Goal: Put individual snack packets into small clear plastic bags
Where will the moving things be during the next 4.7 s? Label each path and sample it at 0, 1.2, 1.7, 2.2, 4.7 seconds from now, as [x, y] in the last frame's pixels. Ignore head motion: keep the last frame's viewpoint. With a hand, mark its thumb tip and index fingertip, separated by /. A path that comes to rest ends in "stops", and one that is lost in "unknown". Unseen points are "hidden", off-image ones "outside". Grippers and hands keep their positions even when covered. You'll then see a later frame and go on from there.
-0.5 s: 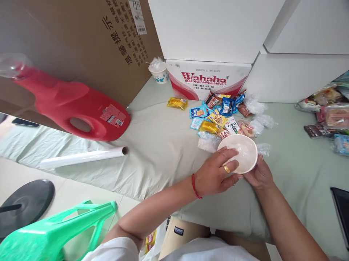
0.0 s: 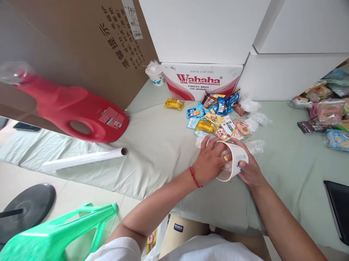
white paper bowl with blue print: [232, 161] [291, 148] [302, 166] [311, 182] hidden
crumpled clear plastic wad: [225, 167] [223, 175] [253, 166] [268, 113] [271, 120]
left hand: [227, 162]/[236, 156] [215, 179]/[227, 163] [245, 166]/[259, 161] [267, 116]/[273, 110] [248, 162]/[246, 159]
right hand: [241, 162]/[231, 139] [325, 152]/[305, 132] unknown

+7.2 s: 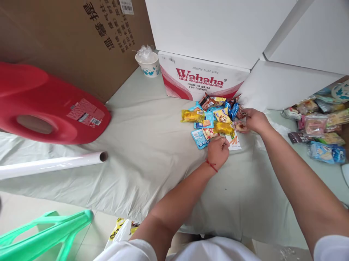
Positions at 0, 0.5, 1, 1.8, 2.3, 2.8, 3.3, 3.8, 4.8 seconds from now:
clear plastic film sheet: [246, 106] [244, 107] [260, 112] [260, 114] [243, 147] [231, 147] [234, 148] [233, 147] [243, 138]
left hand: [222, 146]/[228, 147] [222, 146]/[228, 146] [220, 143]/[225, 140] [236, 143]/[237, 143] [242, 148]/[236, 146] [235, 139]/[229, 141] [240, 147]/[232, 148] [237, 141]/[229, 144] [232, 138]/[225, 141]
right hand: [245, 120]/[243, 114] [238, 115]/[242, 113] [276, 110]/[275, 109] [272, 110]/[272, 112] [253, 146]/[254, 149] [237, 155]/[235, 152] [234, 154]/[234, 149] [232, 154]/[232, 155] [266, 151]/[265, 150]

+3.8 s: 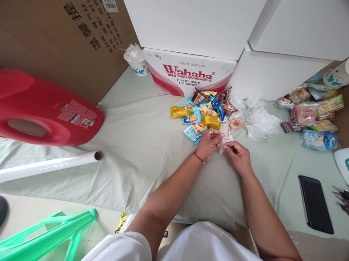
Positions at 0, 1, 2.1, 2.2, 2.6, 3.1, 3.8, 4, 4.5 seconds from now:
clear plastic film sheet: [224, 139] [232, 130] [227, 149] [226, 151] [225, 160] [223, 156] [216, 162] [219, 163] [212, 162]
left hand: [227, 133]/[220, 136] [221, 130]/[215, 134] [227, 128]/[220, 127] [223, 127]/[219, 133] [220, 141]/[214, 145] [199, 162]/[193, 161] [199, 171]/[188, 154] [207, 183]/[210, 186] [139, 93]/[139, 91]
right hand: [224, 147]/[224, 147] [255, 141]/[256, 141] [229, 154]/[228, 157] [232, 153]/[233, 156] [239, 150]/[238, 153] [254, 146]/[253, 150] [239, 154]/[240, 156] [241, 153]/[241, 154] [237, 150]/[238, 152]

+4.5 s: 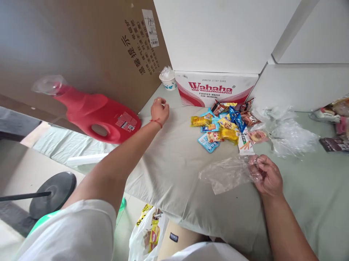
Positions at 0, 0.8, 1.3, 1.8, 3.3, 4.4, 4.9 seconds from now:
paper cup with blue leaf print: [168, 81] [170, 91] [239, 130] [256, 151] [235, 151] [217, 166] [309, 176]
crumpled whitish plastic wad: [166, 73] [167, 86] [229, 128] [259, 144] [322, 98] [282, 109] [282, 109]
clear plastic film sheet: [229, 173] [243, 173] [231, 175] [239, 181] [239, 181] [239, 181] [219, 178]
left hand: [168, 105]/[168, 103] [170, 100]/[169, 100] [218, 153]/[221, 151] [247, 174]/[258, 161] [231, 165]/[228, 153] [211, 182]/[208, 170] [236, 225]/[243, 200]
right hand: [257, 164]/[259, 166] [246, 166]/[244, 170] [233, 166]/[226, 156] [261, 168]/[251, 161] [307, 111]/[330, 95] [283, 149]/[286, 134] [330, 206]/[324, 197]

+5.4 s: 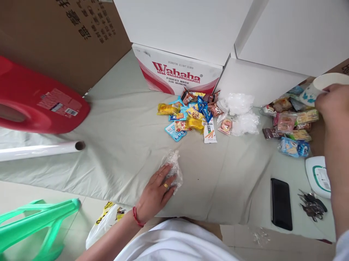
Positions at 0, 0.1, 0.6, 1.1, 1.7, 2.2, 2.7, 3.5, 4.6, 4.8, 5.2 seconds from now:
paper cup with blue leaf print: [326, 86] [325, 80] [300, 94] stops
clear plastic film sheet: [173, 169] [173, 169] [172, 170] [175, 169] [183, 173] [182, 185] [180, 176] [170, 169] [150, 162] [152, 164] [162, 174]
left hand: [173, 185]/[177, 177] [173, 185]/[177, 176] [165, 181]/[169, 171] [172, 178]/[161, 162] [154, 165]/[153, 169] [161, 171]/[162, 172] [158, 172]/[161, 163] [144, 154]/[145, 153] [170, 161]/[167, 162] [172, 167]/[170, 168] [158, 164]/[161, 172]
right hand: [318, 95]/[325, 93] [311, 87]/[319, 84] [292, 109]/[290, 108] [179, 169]/[187, 148] [217, 170]/[218, 168] [201, 165]/[203, 153] [205, 158]/[206, 156] [217, 156]/[219, 152] [173, 185]/[168, 187] [173, 181]/[172, 167] [193, 158]/[195, 161]

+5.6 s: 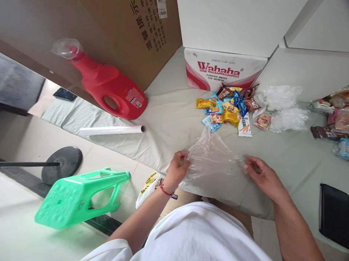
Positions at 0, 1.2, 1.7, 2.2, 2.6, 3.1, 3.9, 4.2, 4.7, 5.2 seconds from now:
clear plastic film sheet: [214, 161] [224, 163] [221, 165] [221, 165] [221, 165] [221, 165] [221, 165] [236, 164] [226, 169] [225, 170]
yellow snack packet: [231, 117] [231, 117] [230, 116] [226, 141] [218, 148] [220, 147] [221, 154] [219, 153] [225, 156] [227, 158]
left hand: [189, 157]/[187, 154] [210, 145]/[212, 138] [212, 149]/[210, 133] [204, 140]/[208, 132] [203, 138]/[205, 128] [197, 167]/[198, 150] [203, 172]/[202, 160] [223, 155]/[216, 145] [201, 143]/[201, 147] [195, 144]/[196, 141]
right hand: [245, 163]/[245, 159] [249, 149]/[247, 151] [234, 123]/[235, 109] [229, 146]/[224, 132] [220, 153]/[216, 142] [221, 153]/[220, 141] [222, 159]/[219, 147] [222, 159]/[217, 147] [228, 160]/[222, 148] [231, 162]/[224, 148]

